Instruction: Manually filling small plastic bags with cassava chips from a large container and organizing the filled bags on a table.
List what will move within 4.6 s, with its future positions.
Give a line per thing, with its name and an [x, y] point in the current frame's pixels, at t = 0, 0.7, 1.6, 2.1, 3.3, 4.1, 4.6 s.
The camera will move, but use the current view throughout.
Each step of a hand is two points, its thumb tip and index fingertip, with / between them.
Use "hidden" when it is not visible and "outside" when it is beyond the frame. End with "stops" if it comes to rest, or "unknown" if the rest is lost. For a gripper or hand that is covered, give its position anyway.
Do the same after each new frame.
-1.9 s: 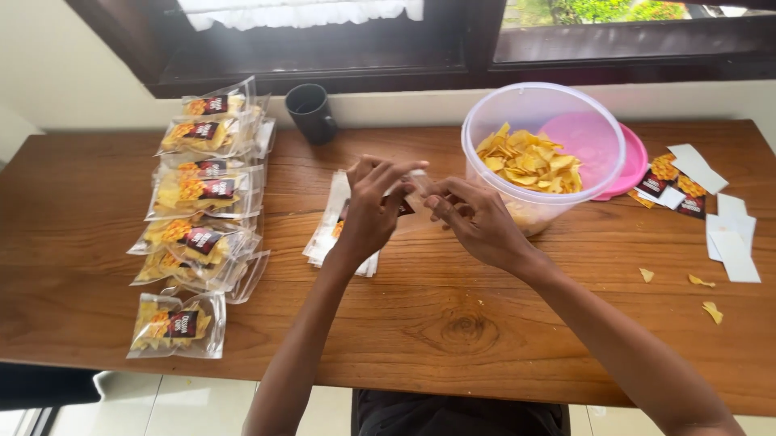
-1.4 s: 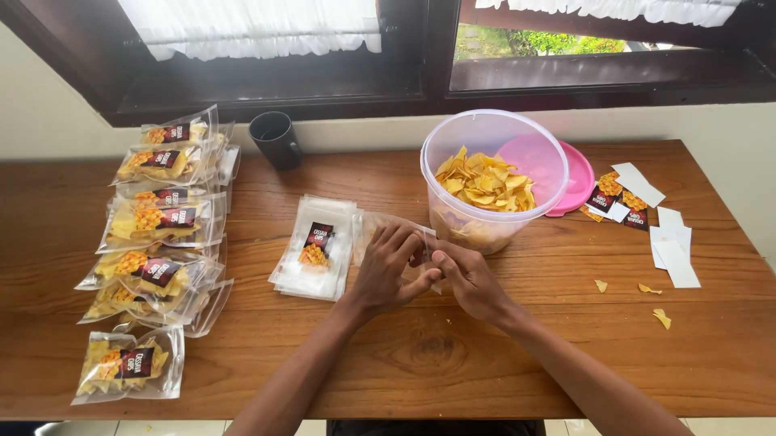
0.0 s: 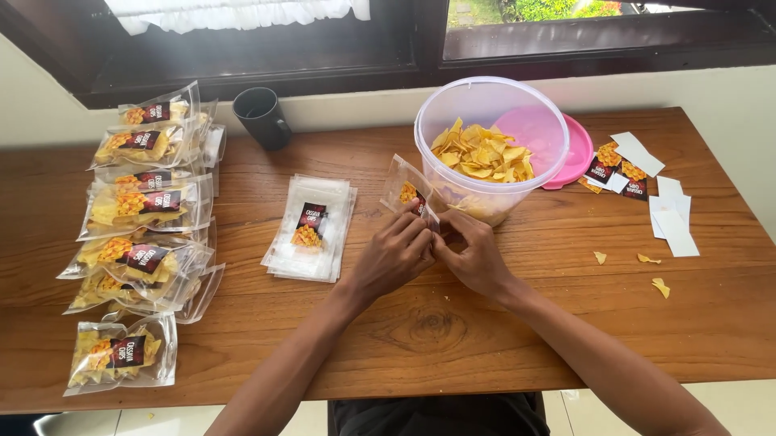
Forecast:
clear labeled zip bag: [413, 201] [423, 187] [404, 206] [418, 234] [423, 235] [405, 226] [408, 226]
left hand: [432, 241]/[429, 242] [426, 231]/[417, 242] [446, 256]/[435, 253] [405, 217]/[423, 203] [441, 252]/[448, 223] [421, 231]/[389, 196] [421, 232]/[395, 195]
right hand: [431, 231]/[427, 226] [439, 228]/[449, 242] [433, 239]/[424, 226] [425, 252]/[434, 228] [429, 249]/[439, 231] [459, 184]/[427, 166] [461, 184]/[436, 176]

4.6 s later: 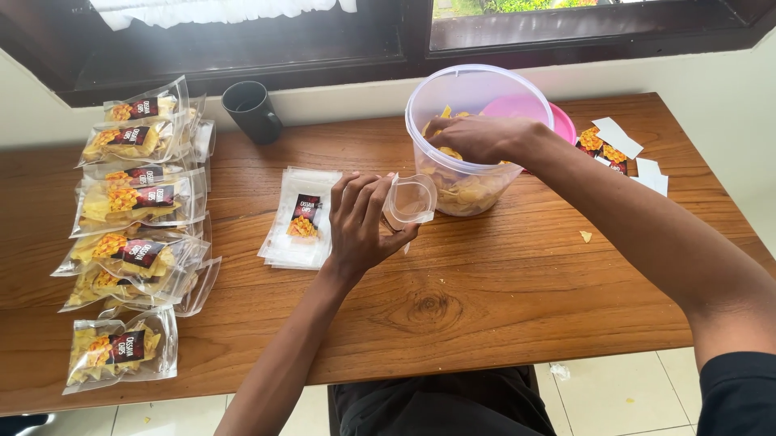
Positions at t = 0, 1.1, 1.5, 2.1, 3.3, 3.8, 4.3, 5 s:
clear labeled zip bag: [406, 208] [408, 210] [409, 188] [412, 188] [406, 194] stops
left hand: [418, 214]/[393, 178] [422, 217]/[396, 178] [427, 190]/[396, 150] [433, 187]/[400, 150] [431, 194]/[389, 160] stops
right hand: [455, 168]/[429, 162] [454, 170]/[449, 168] [475, 142]/[460, 131] [462, 146]/[446, 125] [484, 174]/[486, 154] [488, 170]/[469, 158] [489, 178]/[474, 147] [490, 160]/[484, 142]

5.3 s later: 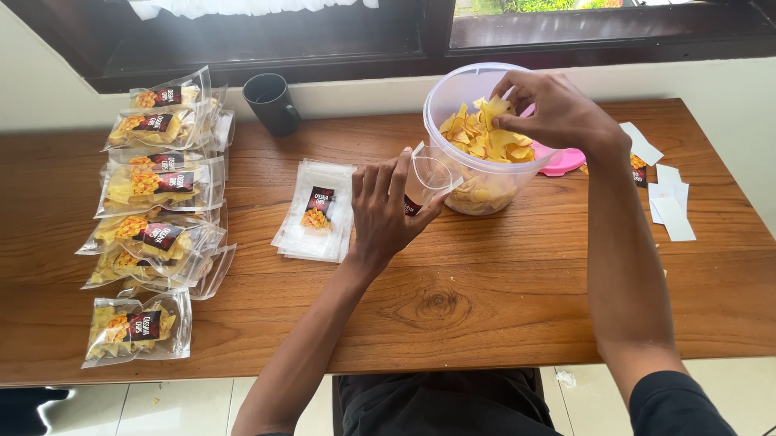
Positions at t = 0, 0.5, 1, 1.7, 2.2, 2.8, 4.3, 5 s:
bunch of yellow cassava chips: [491, 113] [490, 77] [431, 128] [425, 129] [427, 145] [423, 173] hidden hidden
right hand: [493, 126]/[496, 106] [493, 87]/[504, 66] [434, 134]/[443, 117] [434, 139]/[438, 119] [439, 153]/[438, 136] [439, 162]/[442, 140] [447, 136]/[439, 123] [415, 189]/[410, 169]

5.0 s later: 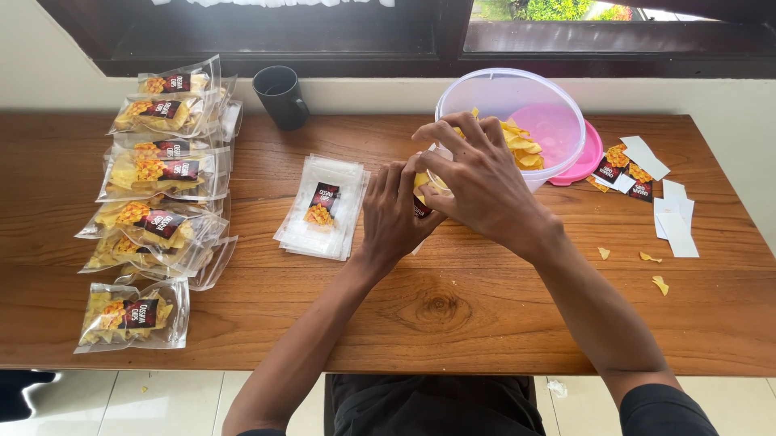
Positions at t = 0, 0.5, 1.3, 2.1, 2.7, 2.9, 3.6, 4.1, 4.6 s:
clear labeled zip bag: [424, 194] [428, 191] [403, 184] [413, 191] [420, 192] stops
pinch of yellow cassava chips: hidden hidden hidden hidden [502, 121] [506, 114] [436, 169] hidden hidden
left hand: [445, 194]/[421, 159] [456, 196]/[413, 156] [435, 176]/[403, 146] [450, 195]/[404, 147] [444, 194]/[414, 150] [449, 190]/[409, 148] [453, 190]/[412, 149] [448, 190]/[405, 152] [449, 193]/[406, 154]
right hand: [425, 190]/[422, 170] [466, 153]/[469, 134] [508, 125]/[499, 125] [498, 150]/[491, 150] [504, 118]/[502, 120] [509, 116]/[506, 112] [446, 173]/[439, 170] [502, 145]/[496, 139] [497, 192]/[489, 178]

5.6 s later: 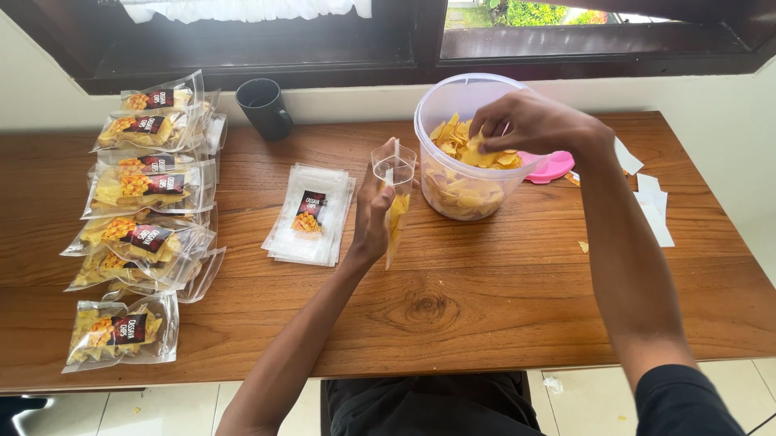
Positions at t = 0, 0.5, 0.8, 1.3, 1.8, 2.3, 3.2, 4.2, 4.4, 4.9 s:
clear labeled zip bag: [395, 203] [401, 227] [402, 230] [396, 228] [394, 233] [407, 209] [404, 208] [409, 211] [405, 205] [378, 180]
pinch of yellow cassava chips: [480, 149] [435, 164] [432, 187] [413, 200] hidden hidden hidden hidden hidden hidden
left hand: [390, 190]/[395, 141] [390, 201]/[447, 184] [389, 198]/[450, 195] [379, 191]/[440, 195] [378, 188]/[431, 186] [425, 200]/[433, 188] [394, 170]/[406, 171] [380, 179]/[404, 190] [381, 184]/[395, 175] [401, 197]/[413, 197]
right hand: [485, 150]/[472, 138] [442, 165]/[427, 153] [437, 184]/[417, 177] [430, 184]/[421, 188] [417, 231]/[418, 206] [424, 193]/[429, 186] [423, 162]/[431, 165] [410, 170]/[416, 176] [410, 162]/[412, 158] [400, 159]/[406, 169]

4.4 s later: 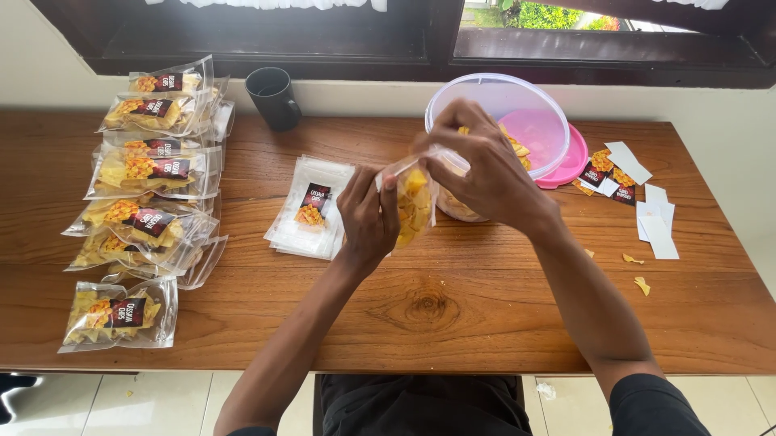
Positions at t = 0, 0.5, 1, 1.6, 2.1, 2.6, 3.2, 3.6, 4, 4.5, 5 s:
clear labeled zip bag: [411, 203] [385, 177] [362, 171] [264, 239] [116, 303] [115, 289] stops
clear labeled zip bag: [313, 206] [313, 206] [313, 206] [313, 206] [313, 206] [313, 206] [313, 206] [318, 204] [319, 192] [445, 65] [455, 70]
left hand: [389, 180]/[403, 172] [409, 195]/[421, 195] [292, 190]/[266, 152] [207, 291]/[164, 279] [88, 319]/[63, 312] [88, 330]/[42, 328] [152, 354]/[119, 348] [315, 253]/[281, 222] [320, 228]/[282, 205] [503, 81]/[461, 112] [500, 93]/[477, 113]
right hand: [420, 160]/[422, 156] [410, 156]/[415, 167] [415, 151]/[412, 158] [282, 222]/[282, 193] [118, 296]/[139, 255] [122, 350]/[89, 310] [267, 244]/[271, 211] [335, 183]/[340, 160] [352, 160]/[360, 160] [485, 115]/[486, 102] [503, 117]/[496, 95]

